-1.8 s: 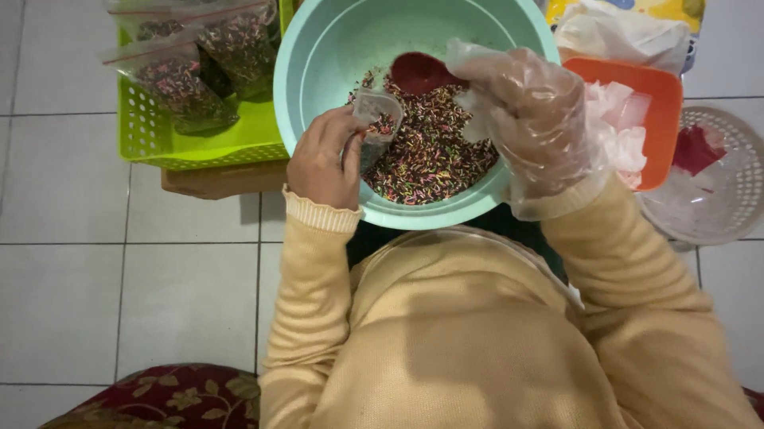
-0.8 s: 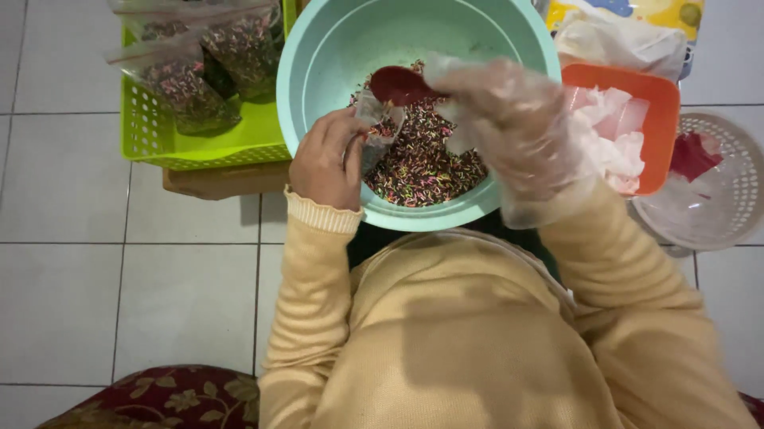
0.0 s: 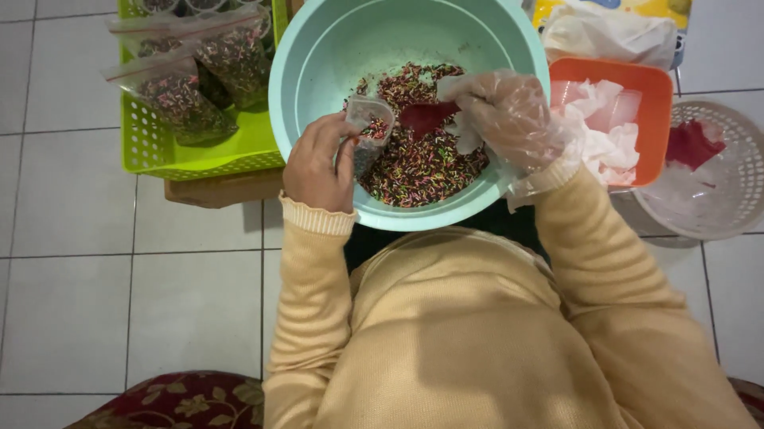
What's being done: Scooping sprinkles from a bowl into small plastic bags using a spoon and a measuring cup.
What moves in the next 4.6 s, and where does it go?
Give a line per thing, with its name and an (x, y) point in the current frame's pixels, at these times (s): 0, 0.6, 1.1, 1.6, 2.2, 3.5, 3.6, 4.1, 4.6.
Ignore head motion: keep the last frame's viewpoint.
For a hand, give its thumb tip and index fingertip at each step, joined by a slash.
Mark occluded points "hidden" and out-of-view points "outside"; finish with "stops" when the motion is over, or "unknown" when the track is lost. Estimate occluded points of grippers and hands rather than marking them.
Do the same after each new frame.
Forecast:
dark red plastic spoon: (434, 116) (417, 85) (453, 109) (450, 97) (439, 97) (419, 98) (415, 108) (438, 92) (434, 97)
right hand: (463, 93)/(442, 96) (462, 94)/(445, 79) (506, 110)/(464, 101) (503, 81)/(473, 79) (477, 105)/(457, 88) (456, 96)/(434, 90) (456, 103)/(430, 100) (487, 75)/(467, 73) (483, 90)/(461, 82)

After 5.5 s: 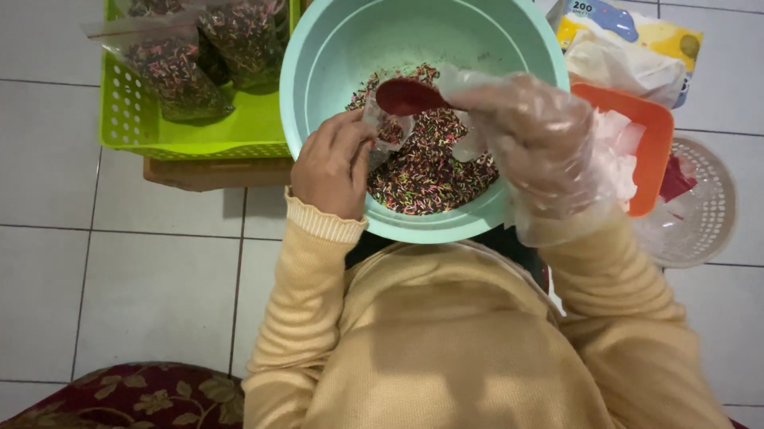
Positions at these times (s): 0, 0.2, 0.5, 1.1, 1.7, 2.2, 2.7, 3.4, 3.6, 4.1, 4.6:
dark red plastic spoon: (420, 98) (452, 85) (451, 104) (469, 94) (459, 103) (473, 104) (455, 81) (466, 102) (457, 89) (507, 118) (474, 120)
right hand: (506, 124)/(479, 97) (507, 93)/(490, 84) (496, 112)/(468, 99) (523, 77)/(507, 74) (500, 121)/(482, 93) (529, 91)/(517, 81) (507, 70)/(486, 68) (508, 79)/(492, 80) (518, 78)/(498, 67) (543, 107)/(523, 100) (513, 121)/(488, 107)

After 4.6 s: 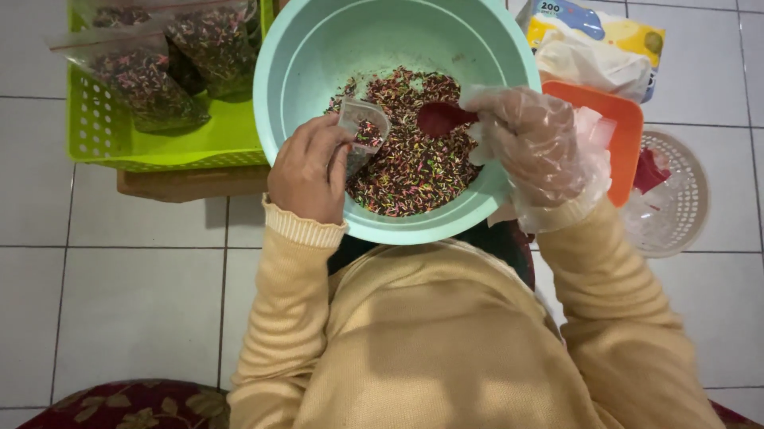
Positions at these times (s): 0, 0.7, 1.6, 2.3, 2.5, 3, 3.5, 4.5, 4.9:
dark red plastic spoon: (449, 117) (435, 128) (438, 98) (436, 104) (409, 107) (429, 127) (409, 105) (410, 110) (430, 119)
left hand: (347, 145)/(348, 143) (336, 147)/(345, 138) (344, 137)/(349, 128) stops
right hand: (487, 116)/(462, 104) (478, 109)/(458, 109) (484, 82)/(461, 89) (491, 87)/(474, 87) (471, 92)/(455, 91) (457, 107)/(446, 110) (470, 88)/(453, 91) (473, 83)/(452, 84) (457, 88)/(441, 99)

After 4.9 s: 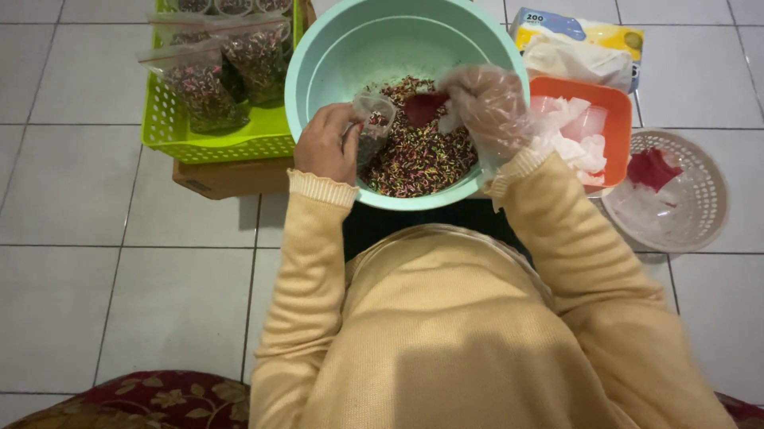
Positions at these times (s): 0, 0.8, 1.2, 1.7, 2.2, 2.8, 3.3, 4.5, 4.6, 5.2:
dark red plastic spoon: (429, 105) (428, 78) (426, 105) (404, 75) (417, 104) (413, 77) (430, 90) (435, 101) (437, 87) (422, 103)
right hand: (450, 78)/(437, 87) (460, 59)/(448, 61) (453, 81)/(441, 87) (456, 67)/(438, 60) (442, 91)/(431, 96) (455, 60)/(440, 64) (468, 66)/(454, 70) (465, 73)/(451, 81) (469, 63)/(458, 69) (444, 88)/(434, 91)

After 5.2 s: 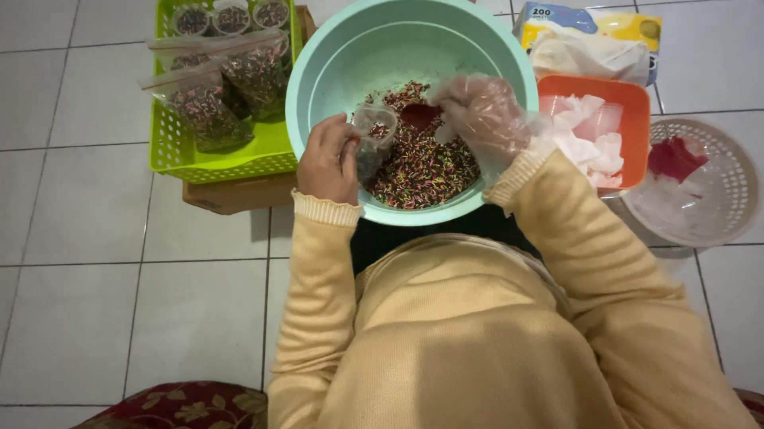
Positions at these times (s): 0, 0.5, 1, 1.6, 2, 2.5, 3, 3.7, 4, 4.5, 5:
dark red plastic spoon: (425, 114) (428, 84) (419, 118) (407, 95) (430, 120) (418, 94) (428, 121) (424, 84) (421, 121) (399, 101) (419, 122)
right hand: (447, 98)/(437, 102) (471, 55)/(454, 65) (442, 101)/(436, 97) (450, 67)/(436, 79) (450, 93)/(438, 103) (458, 59)/(443, 73) (452, 90)/(441, 99) (459, 67)/(447, 64) (444, 94)/(428, 104) (449, 76)/(432, 78) (443, 99)/(426, 102)

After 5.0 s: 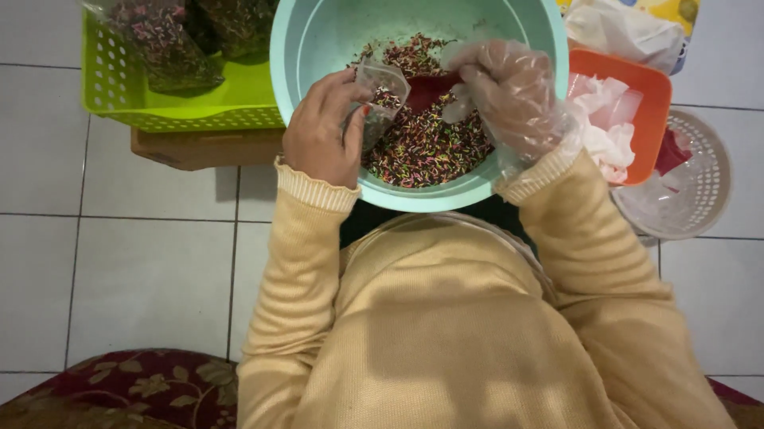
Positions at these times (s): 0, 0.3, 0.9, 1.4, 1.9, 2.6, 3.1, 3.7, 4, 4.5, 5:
dark red plastic spoon: (434, 88) (445, 82) (441, 45) (438, 81) (432, 56) (440, 93) (434, 57) (446, 93) (461, 81) (462, 51) (453, 88)
right hand: (467, 63)/(448, 64) (491, 48)/(472, 53) (488, 20)/(470, 15) (469, 48)/(455, 64) (516, 31)/(499, 37) (484, 69)/(471, 81) (509, 38)/(496, 36) (484, 67)/(467, 67) (503, 58)/(487, 52) (498, 49)/(483, 44) (491, 55)/(474, 59)

